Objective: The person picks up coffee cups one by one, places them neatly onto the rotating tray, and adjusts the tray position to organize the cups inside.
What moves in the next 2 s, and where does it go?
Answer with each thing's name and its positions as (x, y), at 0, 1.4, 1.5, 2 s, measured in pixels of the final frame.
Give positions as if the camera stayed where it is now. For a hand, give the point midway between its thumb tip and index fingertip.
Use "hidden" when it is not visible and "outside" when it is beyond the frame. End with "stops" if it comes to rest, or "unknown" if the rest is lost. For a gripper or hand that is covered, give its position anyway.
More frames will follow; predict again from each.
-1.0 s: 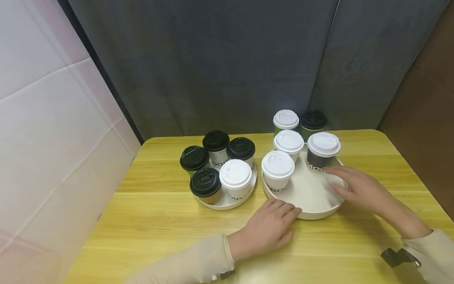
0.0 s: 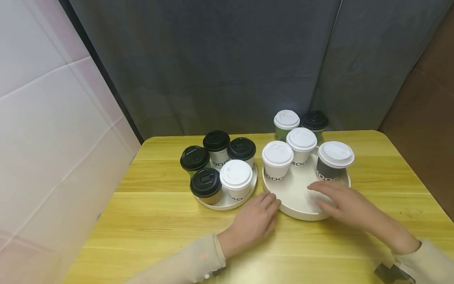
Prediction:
left hand: (267, 207) (273, 191) (278, 187) (293, 176)
right hand: (302, 194) (298, 162) (302, 148) (310, 118)

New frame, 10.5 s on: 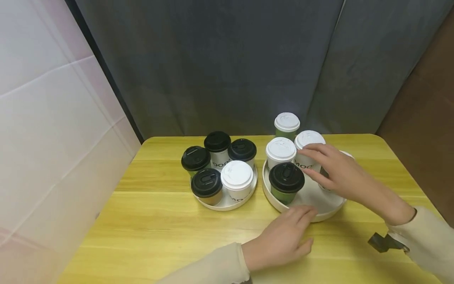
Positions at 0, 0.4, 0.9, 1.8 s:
green cup with black lid: (287, 183) (287, 183) (282, 178) (279, 172)
black cup with white lid: (338, 169) (338, 169) (338, 174) (338, 179)
white cup with white lid: (281, 155) (281, 155) (284, 151) (290, 148)
white cup with white lid: (309, 148) (309, 148) (313, 149) (321, 152)
left hand: (303, 222) (300, 226) (292, 222) (280, 210)
right hand: (292, 162) (304, 191) (306, 208) (292, 207)

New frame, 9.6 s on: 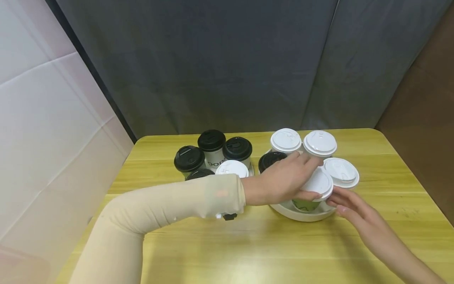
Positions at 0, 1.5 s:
left hand: (310, 179) (306, 189)

